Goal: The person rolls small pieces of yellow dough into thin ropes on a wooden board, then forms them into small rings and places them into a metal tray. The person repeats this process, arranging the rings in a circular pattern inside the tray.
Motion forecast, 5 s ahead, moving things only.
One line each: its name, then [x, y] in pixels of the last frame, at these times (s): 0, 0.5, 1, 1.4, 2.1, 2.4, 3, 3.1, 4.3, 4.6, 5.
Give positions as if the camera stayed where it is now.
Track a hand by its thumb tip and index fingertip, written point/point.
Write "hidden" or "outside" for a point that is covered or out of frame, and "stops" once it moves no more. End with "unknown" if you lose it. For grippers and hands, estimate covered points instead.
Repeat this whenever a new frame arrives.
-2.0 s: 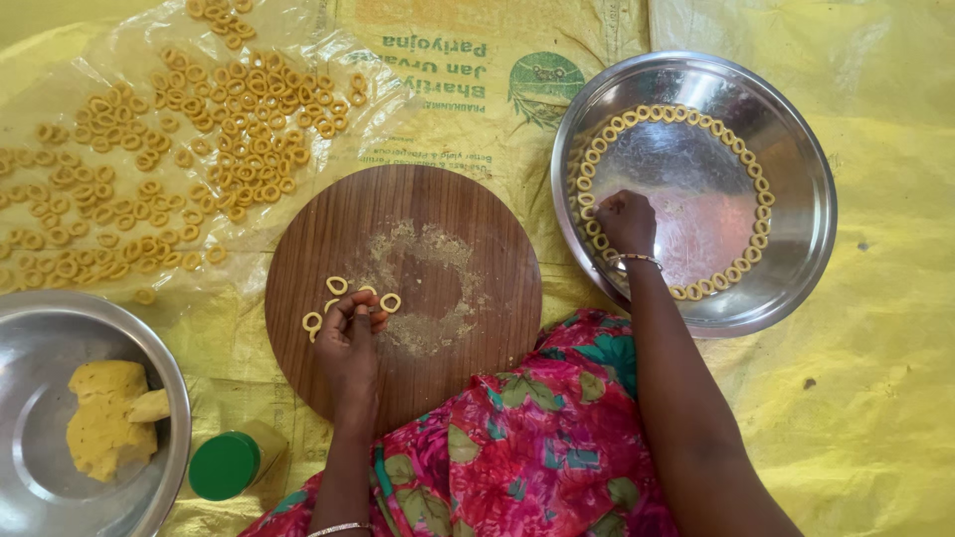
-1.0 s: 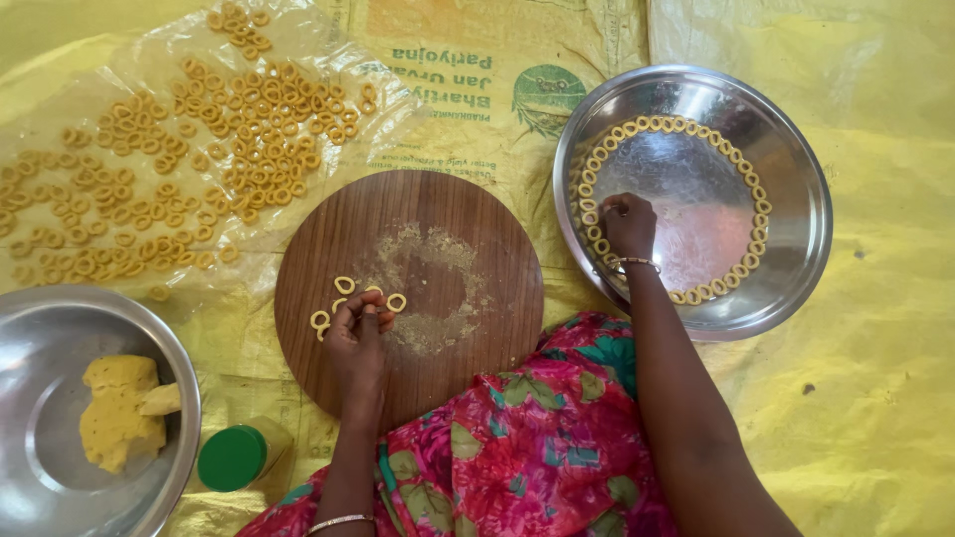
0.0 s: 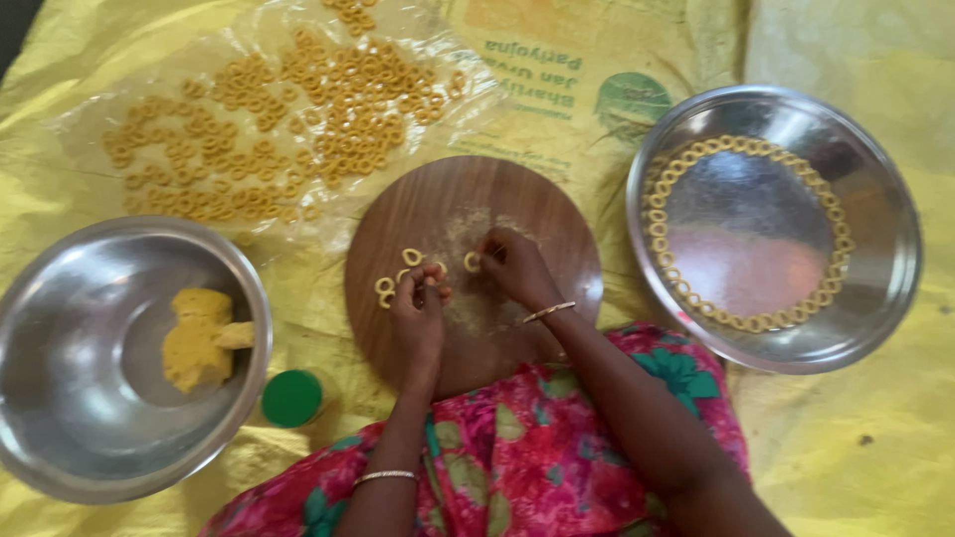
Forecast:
round steel tray: [773, 228] [750, 230] [714, 205] stops
small yellow dough ring: [473, 263] [683, 205] [633, 197] [625, 180] stops
small yellow dough ring: [439, 268] [439, 268] [439, 268] [439, 268] [439, 268] [439, 268] [444, 274] [460, 252] [619, 198] stops
left hand: [430, 281]/[436, 272] [643, 274]/[609, 253] [595, 240]/[574, 227] [574, 275]/[563, 254] [565, 306]/[559, 269] stops
right hand: [481, 258]/[485, 252] [688, 201]/[693, 202] [644, 193]/[647, 191] [631, 180]/[636, 179] [628, 181]/[632, 182] [608, 166]/[604, 160] [445, 274]/[443, 263] [471, 248]/[473, 245] [626, 197]/[625, 194] [626, 206]/[632, 198] [621, 204]/[627, 204]

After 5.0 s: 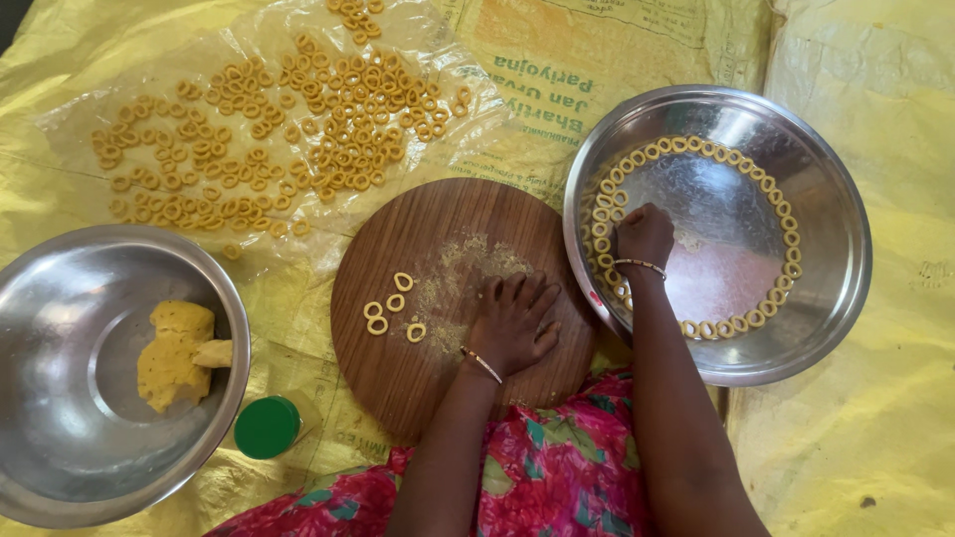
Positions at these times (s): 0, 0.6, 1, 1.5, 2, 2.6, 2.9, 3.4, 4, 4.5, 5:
small yellow dough ring: [403, 280] [403, 280] [394, 283] [439, 255] [630, 233] [625, 230] stops
right hand: [624, 223]/[631, 224] [527, 231]/[527, 220] [403, 284]/[391, 276] [457, 254]/[443, 245] [641, 235]/[643, 229] [633, 231]/[637, 229] [630, 232]/[632, 229] [631, 231]/[631, 228] [634, 236]/[634, 237] [636, 235]/[636, 230] [450, 303]/[437, 289]

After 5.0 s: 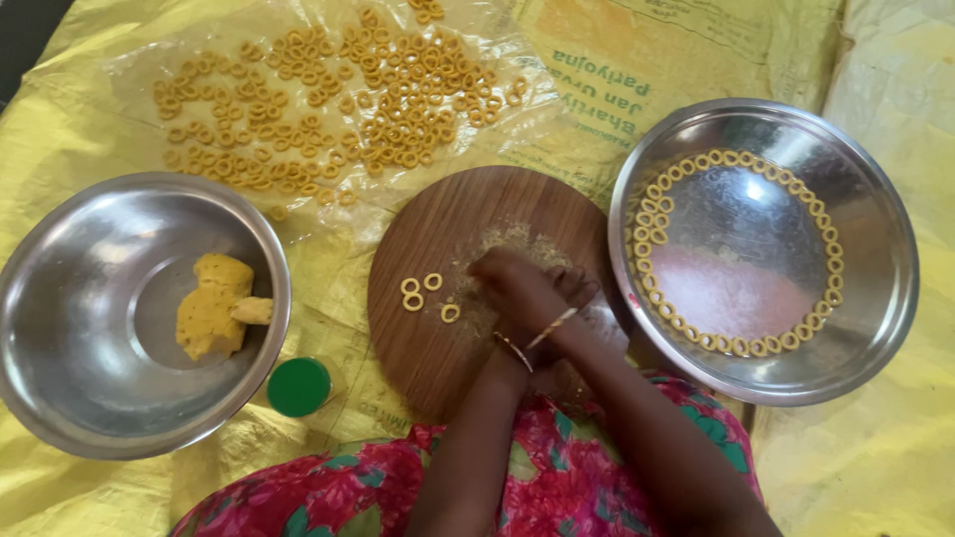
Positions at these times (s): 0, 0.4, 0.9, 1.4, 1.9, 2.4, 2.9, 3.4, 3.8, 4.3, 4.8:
small yellow dough ring: [449, 312] [449, 311] [662, 249] [662, 250] [663, 249] [672, 242] [690, 227] stops
small yellow dough ring: [433, 280] [433, 280] [433, 280] [433, 280] [433, 280] [433, 280] [433, 275] [693, 254] [663, 262] [660, 263] [665, 207]
right hand: [482, 286]/[471, 271] [458, 305]/[457, 296] [674, 251]/[679, 247] [663, 250]/[671, 251] [672, 251]/[671, 248] [655, 228]/[657, 224] [435, 270]/[443, 258] [690, 246]/[697, 248] [672, 262]/[679, 264] [665, 259]/[672, 261] [697, 260]/[693, 255]

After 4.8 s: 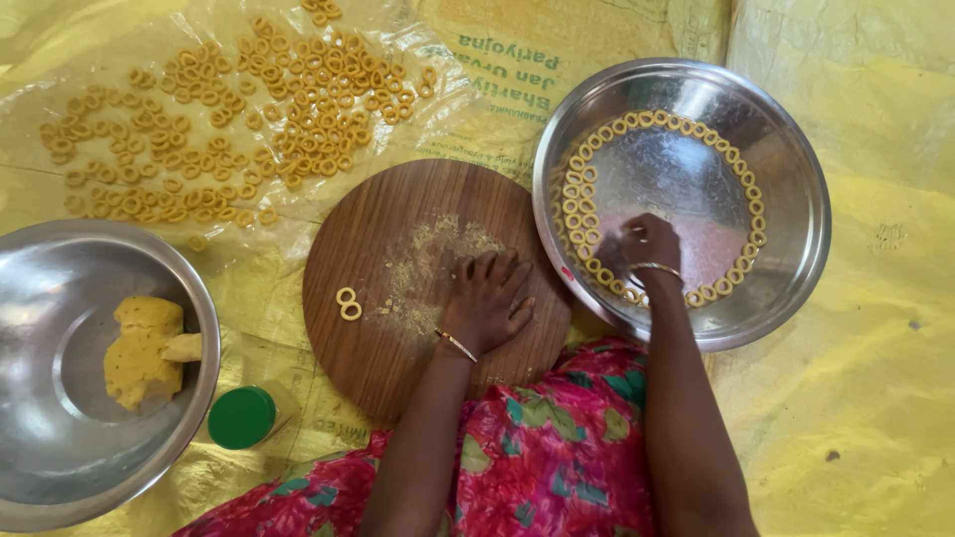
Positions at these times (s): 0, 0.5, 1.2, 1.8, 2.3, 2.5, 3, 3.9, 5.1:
small yellow dough ring: [346, 297] [346, 297] [346, 297] [344, 285] [603, 207] [593, 201] stops
small yellow dough ring: [351, 312] [351, 312] [351, 312] [351, 312] [351, 312] [351, 312] [351, 312] [351, 312] [590, 213]
right hand: [630, 230]/[626, 225] [786, 286]/[787, 291] [462, 293]/[458, 282] [350, 282]/[347, 269] [615, 202]/[618, 200] [597, 201]/[602, 201] [595, 197]/[602, 195] [512, 201]/[523, 183] [595, 216]/[606, 216]

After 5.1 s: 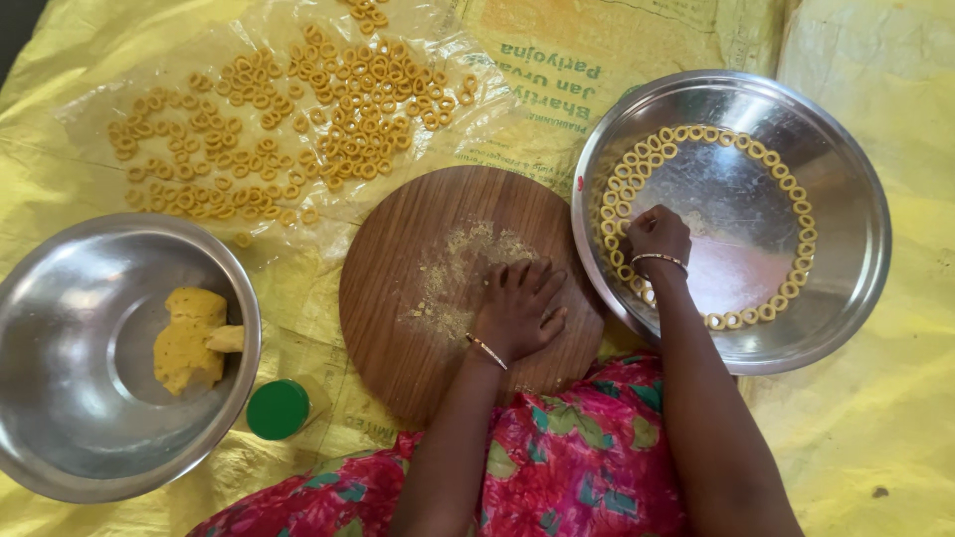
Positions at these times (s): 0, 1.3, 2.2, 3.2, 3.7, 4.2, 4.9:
small piece of yellow dough: [225, 339] [225, 339] [225, 339] [455, 339] [463, 319] hidden hidden
left hand: [563, 312]/[558, 272] [563, 310]/[558, 270] [346, 272]/[355, 257] [439, 324]/[425, 285] [402, 337]/[391, 297] [430, 324]/[403, 293] [428, 318]/[411, 290]
right hand: [628, 228]/[640, 229] [646, 224]/[643, 223] [506, 324]/[504, 311] [500, 300]/[466, 286] [479, 325]/[484, 281] [400, 184]/[410, 137] [440, 239]/[425, 199]

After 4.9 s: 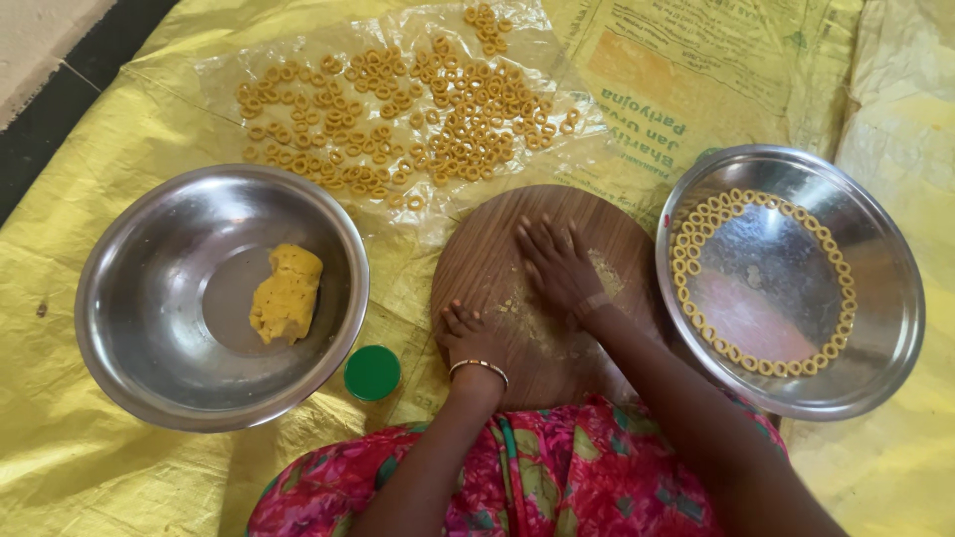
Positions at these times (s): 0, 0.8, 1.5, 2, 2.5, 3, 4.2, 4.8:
small piece of yellow dough: hidden [546, 311] [561, 337] [524, 265] [565, 335] [539, 267] [576, 317] [584, 311]
left hand: [487, 341]/[472, 311] [487, 339]/[474, 309] [498, 336]/[474, 308] [491, 339]/[471, 311] [491, 340]/[475, 308] [489, 335]/[473, 307] [509, 337]/[480, 312] [497, 334]/[482, 306]
right hand: [526, 265]/[520, 227] [537, 316]/[535, 272] [549, 378]/[538, 336] [503, 227]/[513, 186] [566, 375]/[566, 328] [542, 247]/[557, 206] [521, 358]/[509, 321] [611, 317]/[602, 298]

